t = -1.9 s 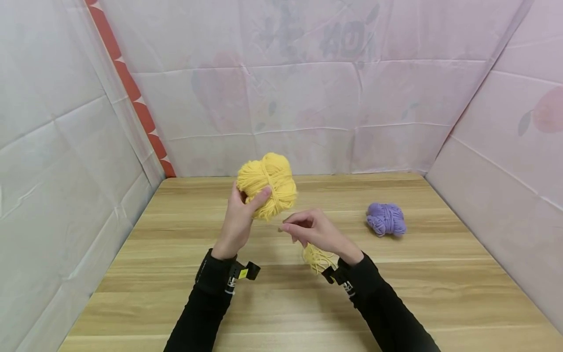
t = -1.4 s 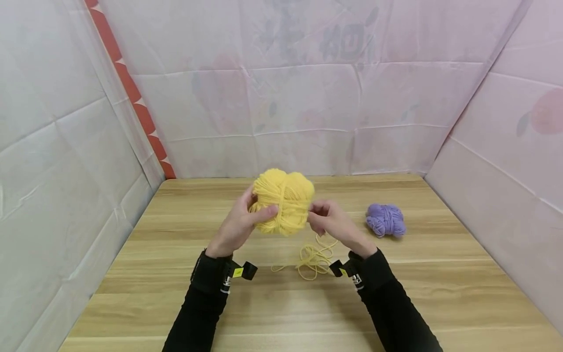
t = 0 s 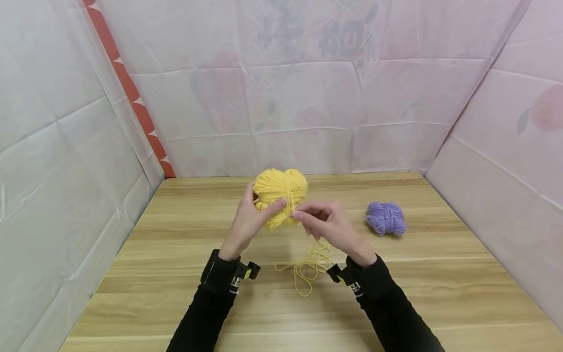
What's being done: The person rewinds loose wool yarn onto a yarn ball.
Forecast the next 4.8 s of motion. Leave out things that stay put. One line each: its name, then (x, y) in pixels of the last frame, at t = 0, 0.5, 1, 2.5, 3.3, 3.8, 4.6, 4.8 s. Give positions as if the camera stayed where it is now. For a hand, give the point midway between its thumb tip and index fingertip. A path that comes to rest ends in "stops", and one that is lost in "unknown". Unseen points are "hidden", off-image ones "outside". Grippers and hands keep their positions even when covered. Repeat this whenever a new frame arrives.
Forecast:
yellow yarn ball: (281, 197) (274, 190) (278, 193) (275, 197) (277, 196) (295, 225) (282, 201) (276, 196)
left hand: (284, 191) (277, 185) (282, 188) (281, 191) (281, 190) (301, 222) (287, 199) (282, 192)
right hand: (304, 219) (296, 230) (301, 227) (303, 219) (304, 224) (322, 207) (314, 207) (306, 215)

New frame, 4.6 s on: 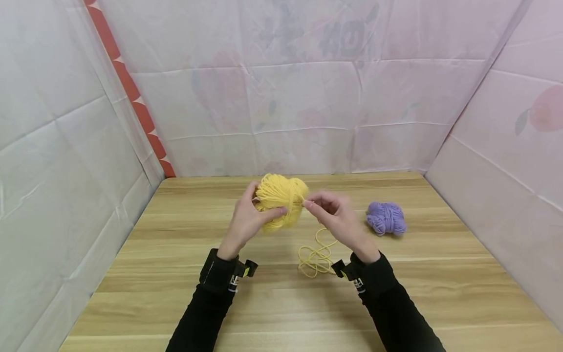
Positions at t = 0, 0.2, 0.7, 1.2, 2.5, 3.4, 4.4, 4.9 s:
yellow yarn ball: (282, 200) (277, 196) (271, 189) (280, 195) (290, 217) (279, 197) (274, 190) (286, 202)
left hand: (288, 199) (282, 191) (274, 184) (282, 189) (297, 217) (282, 192) (277, 184) (288, 197)
right hand: (314, 207) (307, 215) (296, 226) (303, 225) (320, 208) (303, 220) (298, 229) (313, 233)

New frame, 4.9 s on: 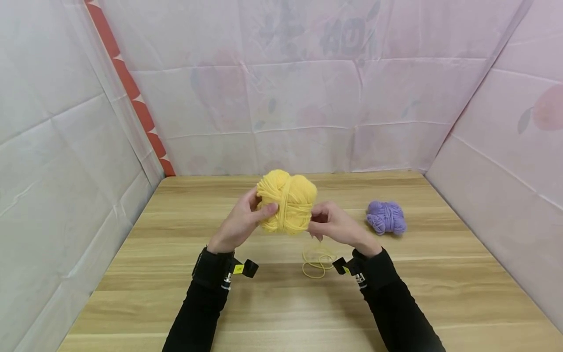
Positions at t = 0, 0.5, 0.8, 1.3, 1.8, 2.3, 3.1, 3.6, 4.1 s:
yellow yarn ball: (287, 201) (291, 210) (294, 219) (294, 220) (287, 208) (283, 200) (272, 188) (282, 194) (294, 219)
left hand: (288, 196) (293, 207) (299, 218) (302, 220) (296, 209) (290, 200) (274, 183) (283, 187) (298, 212)
right hand: (314, 232) (321, 235) (322, 219) (326, 203) (320, 204) (313, 210) (295, 228) (301, 226) (318, 220)

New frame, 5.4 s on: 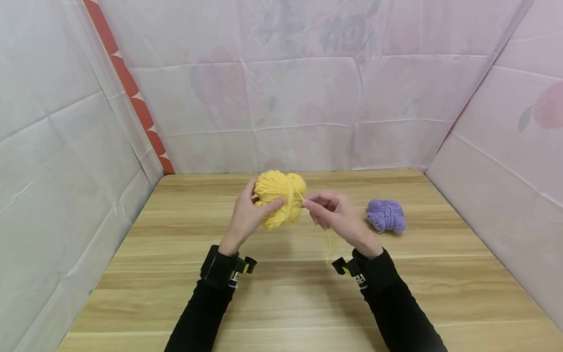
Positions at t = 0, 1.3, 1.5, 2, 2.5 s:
yellow yarn ball: (281, 198) (280, 189) (284, 194) (296, 219) hidden
left hand: (286, 191) (281, 183) (286, 188) (299, 216) unknown
right hand: (313, 208) (301, 227) (307, 225) (322, 214) unknown

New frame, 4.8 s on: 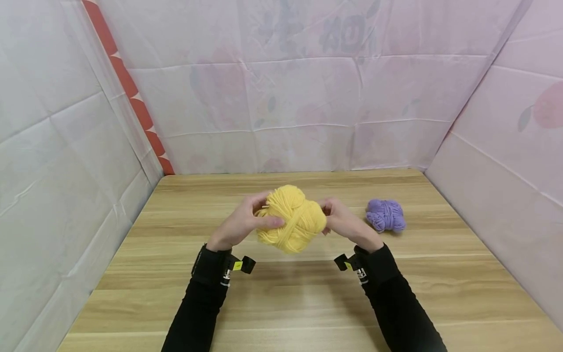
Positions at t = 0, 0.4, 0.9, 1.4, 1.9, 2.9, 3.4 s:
yellow yarn ball: (291, 219) (292, 224) (289, 218) (285, 206) (282, 196) (284, 192) hidden
left hand: (296, 211) (298, 218) (297, 216) (293, 204) (288, 195) (286, 189) unknown
right hand: (321, 225) (319, 212) (323, 205) (322, 201) (307, 207) (309, 216) unknown

